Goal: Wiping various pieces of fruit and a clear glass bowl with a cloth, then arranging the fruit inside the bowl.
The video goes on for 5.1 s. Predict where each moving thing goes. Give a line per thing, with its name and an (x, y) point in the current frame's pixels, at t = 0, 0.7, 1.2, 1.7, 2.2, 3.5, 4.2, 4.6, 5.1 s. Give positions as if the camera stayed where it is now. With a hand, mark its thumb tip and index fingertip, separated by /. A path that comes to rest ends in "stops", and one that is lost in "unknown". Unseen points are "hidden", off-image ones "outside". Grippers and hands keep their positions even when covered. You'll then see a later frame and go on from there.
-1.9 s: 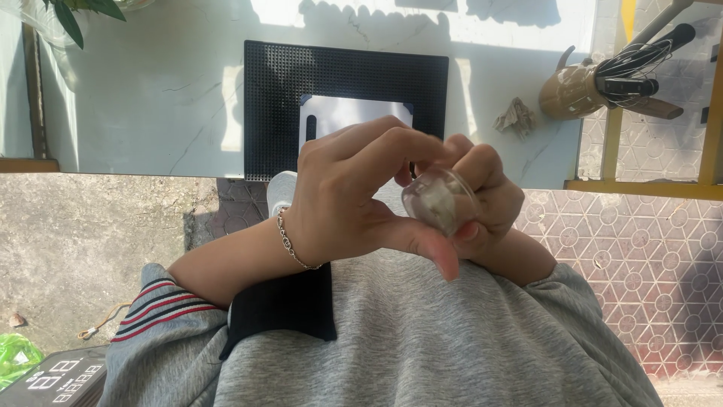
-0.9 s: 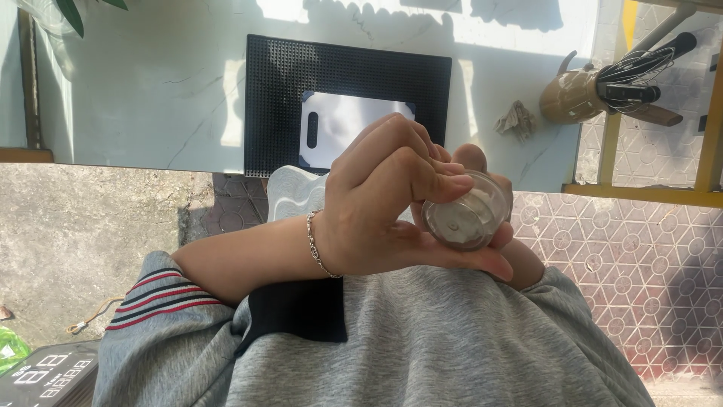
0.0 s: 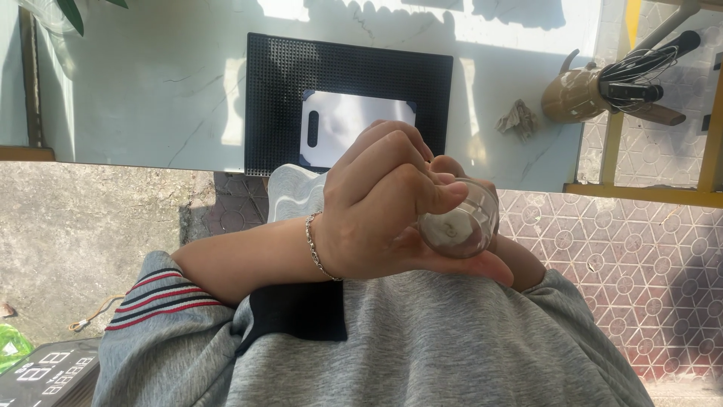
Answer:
small clear plastic cup: (459, 218) (462, 232) (461, 237) (458, 233) (461, 229) (453, 180) (421, 133) (257, 142) (266, 144)
white wiping cloth: (454, 226) (460, 241) (465, 239) (470, 232) (471, 233) (527, 167) (549, 186) (550, 67) (533, 98)
left hand: (489, 291)/(451, 197) (490, 306)/(444, 214) (487, 318)/(444, 213) (499, 303)/(449, 209) (508, 287)/(461, 201) (467, 224)/(436, 155) (418, 168)/(420, 106) (267, 147)/(247, 122) (281, 152)/(251, 115)
right hand: (495, 252)/(474, 203) (506, 280)/(461, 233) (493, 274)/(474, 210) (462, 236)/(493, 213) (483, 165)/(478, 195) (562, 167)/(531, 150) (587, 153)/(564, 170) (589, 26)/(598, 29) outside

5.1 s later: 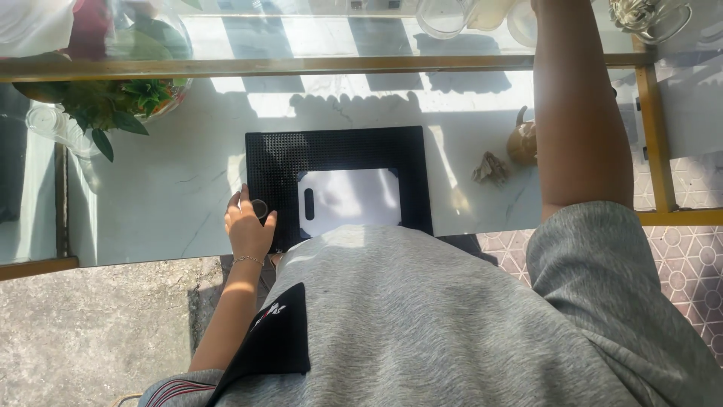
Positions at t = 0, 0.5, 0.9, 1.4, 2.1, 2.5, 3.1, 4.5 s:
white wiping cloth: (463, 129) (450, 159) (439, 188) (447, 230) (392, 229) (418, 177) (355, 180) (402, 219)
clear plastic shaker cap: hidden hidden (406, 190) (442, 183) (372, 194) (347, 188) (346, 198) (370, 209)
clear domed shaker strainer lid: hidden (519, 28) (375, 189) (324, 198) hidden hidden hidden hidden
left hand: (273, 214)/(241, 186) (289, 196)/(255, 162) (399, 239)/(369, 140) (336, 231)/(323, 181) (371, 239)/(373, 164) (328, 208)/(356, 164) (315, 172)/(358, 191) (390, 255)/(379, 187)
right hand: (527, 9)/(536, 14) (529, 48)/(540, 26) (394, 223)/(396, 165) (468, 199)/(415, 142) (408, 166)/(359, 165) (430, 169)/(414, 154) (352, 206)/(350, 189) (395, 221)/(380, 216)

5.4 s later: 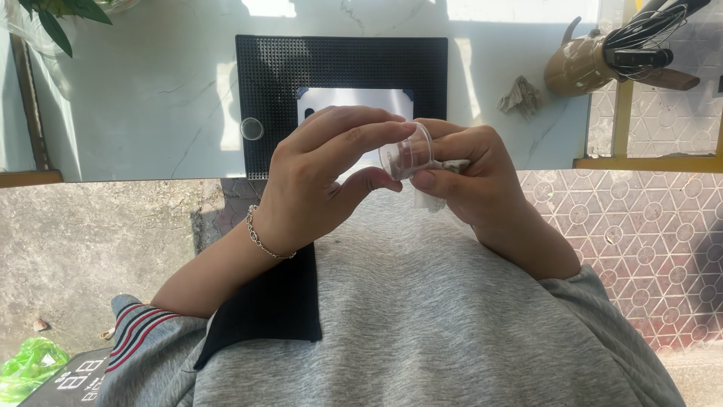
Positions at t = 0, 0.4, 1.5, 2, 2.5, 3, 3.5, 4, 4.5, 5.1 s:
white wiping cloth: (435, 181) (433, 182) (437, 179) (451, 170) (451, 167) (441, 169) (449, 171) (440, 162) (471, 132) (464, 134)
clear plastic shaker cap: (406, 150) (401, 146) (395, 149) (405, 151) (400, 141) (389, 139) (391, 139) (385, 132) (242, 95) hidden
left hand: (402, 184)/(404, 126) (394, 182)/(378, 121) (395, 183)/(389, 122) (405, 186)/(401, 128) (398, 189)/(396, 123) (396, 180)/(389, 111) (396, 196)/(381, 100) (386, 154)/(373, 103) (251, 109)/(234, 83) (316, 167)/(309, 116)
right hand: (420, 178)/(401, 163) (390, 182)/(389, 160) (390, 181)/(395, 163) (414, 191)/(408, 172) (417, 164)/(411, 150) (403, 175)/(395, 161) (400, 172)/(405, 157) (396, 173)/(395, 153) (482, 115)/(473, 122) (477, 116)/(464, 115)

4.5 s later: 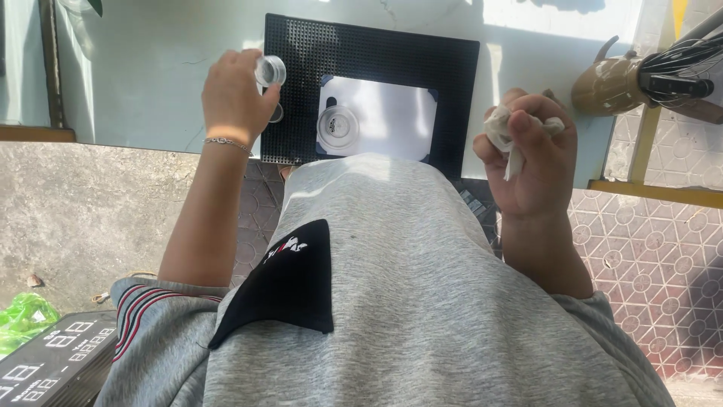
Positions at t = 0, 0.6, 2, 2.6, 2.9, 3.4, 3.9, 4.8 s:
white wiping cloth: (508, 133) (498, 135) (480, 206) (505, 206) (496, 234) (488, 237) hidden hidden
clear plastic shaker cap: (269, 71) hidden (316, 120) stops
clear domed shaker strainer lid: (338, 127) (340, 127) (450, 173) (528, 195) (521, 203) (509, 225) (505, 213) (503, 198)
left hand: (276, 86)/(262, 58) (333, 153)/(332, 101) (391, 130)/(458, 110) (475, 274)/(499, 163) (471, 280)/(500, 157) (465, 323)/(527, 206) (466, 269)/(490, 212) (480, 287)/(498, 165)
right hand: (523, 116)/(512, 123) (514, 118)/(500, 115) (439, 179)/(467, 145) (531, 205)/(518, 137) (522, 189)/(491, 131) (518, 219)/(506, 150) (528, 232)/(540, 149) (538, 185)/(550, 139)

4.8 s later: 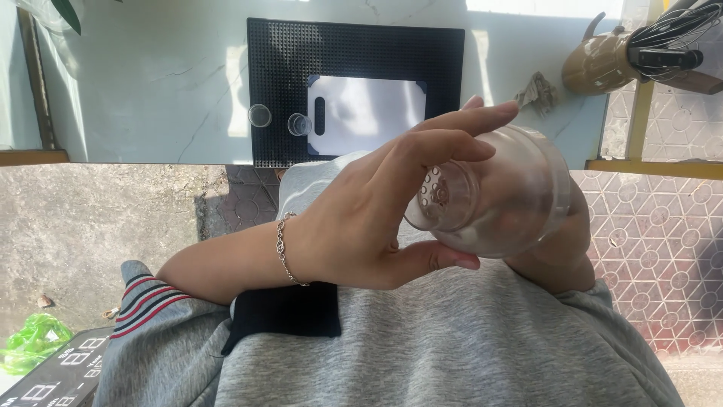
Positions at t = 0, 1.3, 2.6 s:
clear domed shaker strainer lid: (493, 192) (464, 159) (450, 161)
left hand: (472, 281)/(480, 159) (461, 260)/(439, 94) (453, 218)/(433, 101)
right hand: (528, 178)/(538, 131) (448, 227)/(469, 179) (463, 210)/(455, 147)

